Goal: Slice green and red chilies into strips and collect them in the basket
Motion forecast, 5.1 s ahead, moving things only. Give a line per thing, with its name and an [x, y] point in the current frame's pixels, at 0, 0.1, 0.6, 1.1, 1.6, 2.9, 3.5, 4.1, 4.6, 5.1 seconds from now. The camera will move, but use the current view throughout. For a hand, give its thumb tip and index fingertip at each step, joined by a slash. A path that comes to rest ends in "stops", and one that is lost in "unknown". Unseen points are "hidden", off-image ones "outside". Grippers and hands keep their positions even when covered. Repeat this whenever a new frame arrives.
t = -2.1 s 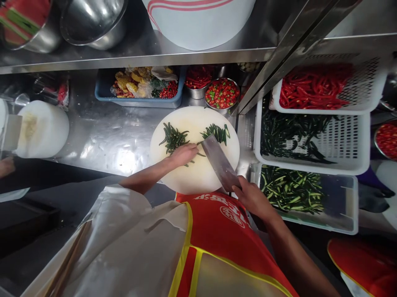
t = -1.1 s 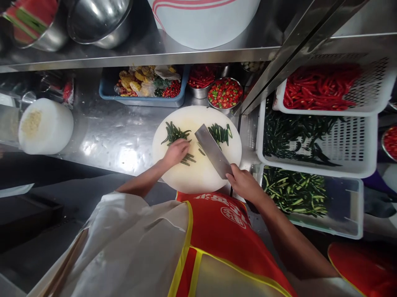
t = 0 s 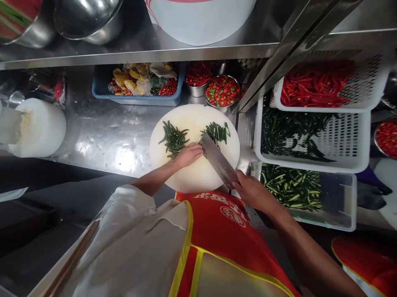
steel cleaver: [218, 160] [218, 160] [215, 148] [217, 155] [218, 154] [217, 155] [219, 160] [209, 148] [213, 167] [216, 160]
green chili: hidden hidden [189, 159] [203, 159] [203, 150] hidden hidden hidden hidden hidden
left hand: [202, 154]/[204, 155] [202, 154]/[204, 155] [189, 151]/[191, 151] [202, 158]/[202, 160] [202, 148]/[205, 148] [197, 154]/[198, 156] [202, 152]/[204, 154] [203, 153]/[204, 155] [176, 155]/[179, 156] [197, 156]/[200, 157]
right hand: [234, 182]/[234, 179] [235, 182]/[234, 179] [229, 173]/[229, 171] [230, 177]/[230, 175] [229, 176]/[230, 175] [230, 178]/[230, 176] [234, 182]/[234, 179] [222, 170]/[222, 168] [229, 189]/[229, 186] [229, 182]/[229, 181]

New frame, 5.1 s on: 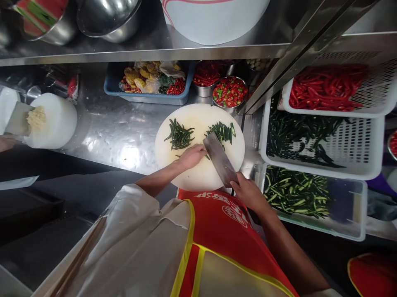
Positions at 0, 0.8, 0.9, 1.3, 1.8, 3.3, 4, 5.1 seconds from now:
steel cleaver: [220, 159] [217, 154] [213, 147] [217, 156] [220, 156] [220, 160] stops
green chili: hidden hidden hidden [187, 157] [206, 154] hidden hidden hidden
left hand: [202, 154]/[205, 156] [207, 152]/[208, 154] [207, 152]/[208, 154] [187, 152]/[189, 152] [202, 153]/[204, 155] [194, 160]/[196, 160] [205, 156]/[207, 157] [189, 164]/[191, 164]
right hand: [232, 182]/[233, 181] [229, 175]/[230, 174] [225, 170]/[226, 168] [231, 179]/[232, 178] [231, 179]/[232, 177] [234, 181]/[234, 181] [230, 180]/[231, 179] [232, 184]/[233, 184]

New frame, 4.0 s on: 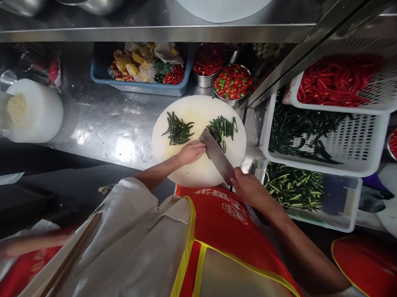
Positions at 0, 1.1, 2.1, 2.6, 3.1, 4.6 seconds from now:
steel cleaver: [217, 156] [218, 157] [209, 152] [213, 170] [218, 152] [214, 165]
green chili: hidden [192, 159] [205, 158] hidden hidden hidden
left hand: [204, 152]/[206, 153] [188, 160]/[190, 160] [205, 163]/[203, 156] [187, 140]/[187, 141] [206, 156]/[206, 154] [189, 140]/[189, 140]
right hand: [230, 177]/[231, 176] [232, 180]/[232, 181] [221, 174]/[222, 172] [233, 191]/[234, 193] [230, 176]/[231, 175] [235, 187]/[235, 187]

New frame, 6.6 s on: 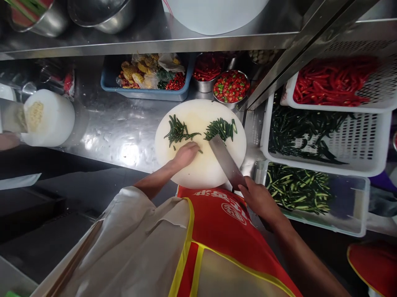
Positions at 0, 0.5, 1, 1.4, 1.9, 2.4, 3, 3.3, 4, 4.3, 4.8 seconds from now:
steel cleaver: [226, 162] [221, 164] [216, 153] [216, 168] [220, 161] [211, 155] [217, 162] [219, 159] [215, 152] [214, 167] [216, 158]
green chili: [199, 150] [207, 155] [207, 155] hidden hidden hidden hidden hidden hidden hidden hidden
green chili: [194, 134] [194, 134] [194, 134] [194, 134] [194, 134] [194, 134] [195, 130] [202, 153] [202, 152] hidden hidden
left hand: [198, 151]/[201, 151] [208, 159]/[207, 160] [205, 157]/[206, 158] [194, 133]/[194, 133] [203, 156]/[205, 156] [203, 156]/[204, 157] [195, 135]/[197, 134] [201, 155]/[204, 156] [200, 152]/[201, 154] [186, 137]/[186, 137] [205, 158]/[207, 156]
right hand: [240, 186]/[241, 187] [239, 187]/[240, 188] [230, 174]/[231, 175] [235, 188]/[236, 190] [235, 183]/[235, 183] [228, 176]/[229, 176] [234, 184]/[235, 186] [233, 181]/[235, 182] [227, 173]/[228, 174] [233, 186]/[235, 188] [232, 179]/[233, 180]

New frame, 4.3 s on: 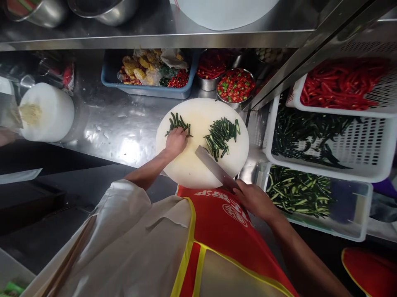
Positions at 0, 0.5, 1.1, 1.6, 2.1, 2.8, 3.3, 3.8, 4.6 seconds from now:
steel cleaver: [215, 167] [218, 159] [222, 163] [215, 150] [223, 161] [223, 164] [223, 163] [220, 163] [219, 151]
green chili: hidden hidden hidden hidden [196, 134] [207, 152] [205, 153] hidden hidden
green chili: hidden hidden hidden hidden hidden [196, 143] [195, 150] [205, 158] [202, 153]
left hand: [187, 137]/[187, 137] [206, 158]/[208, 156] [207, 160]/[205, 158] [204, 155]/[204, 154] [191, 136]/[194, 136] [206, 157]/[207, 158] [195, 150]/[200, 149] [202, 159]/[204, 158] [193, 149]/[195, 149]
right hand: [235, 188]/[236, 190] [233, 181]/[234, 182] [239, 182]/[241, 183] [229, 172]/[231, 173] [238, 183]/[239, 186] [238, 183]/[239, 184] [239, 187]/[241, 188] [237, 185]/[237, 186] [232, 175]/[233, 176]

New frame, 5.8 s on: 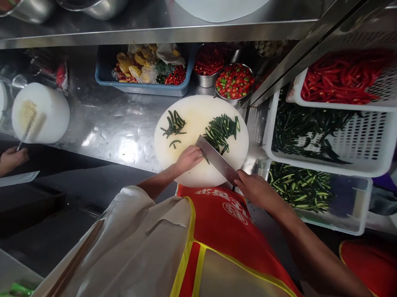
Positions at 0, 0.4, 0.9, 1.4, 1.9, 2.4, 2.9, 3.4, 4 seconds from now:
steel cleaver: [217, 161] [206, 148] [216, 162] [217, 160] [211, 148] [219, 156] [217, 160] [217, 151] [218, 157]
green chili: [176, 142] [176, 142] [181, 144] [203, 152] [201, 152] hidden hidden hidden hidden
left hand: [205, 158]/[203, 155] [203, 158]/[203, 156] [180, 145]/[184, 145] [202, 156]/[203, 157] [197, 154]/[198, 155] [190, 154]/[193, 155] [201, 156]/[204, 157] [190, 144]/[194, 144] [202, 160]/[202, 158]
right hand: [237, 180]/[238, 182] [222, 167]/[223, 166] [236, 181]/[237, 183] [236, 180]/[237, 181] [226, 168]/[228, 170] [235, 177]/[236, 179] [237, 179]/[237, 180] [231, 173]/[232, 175] [235, 178]/[236, 179]

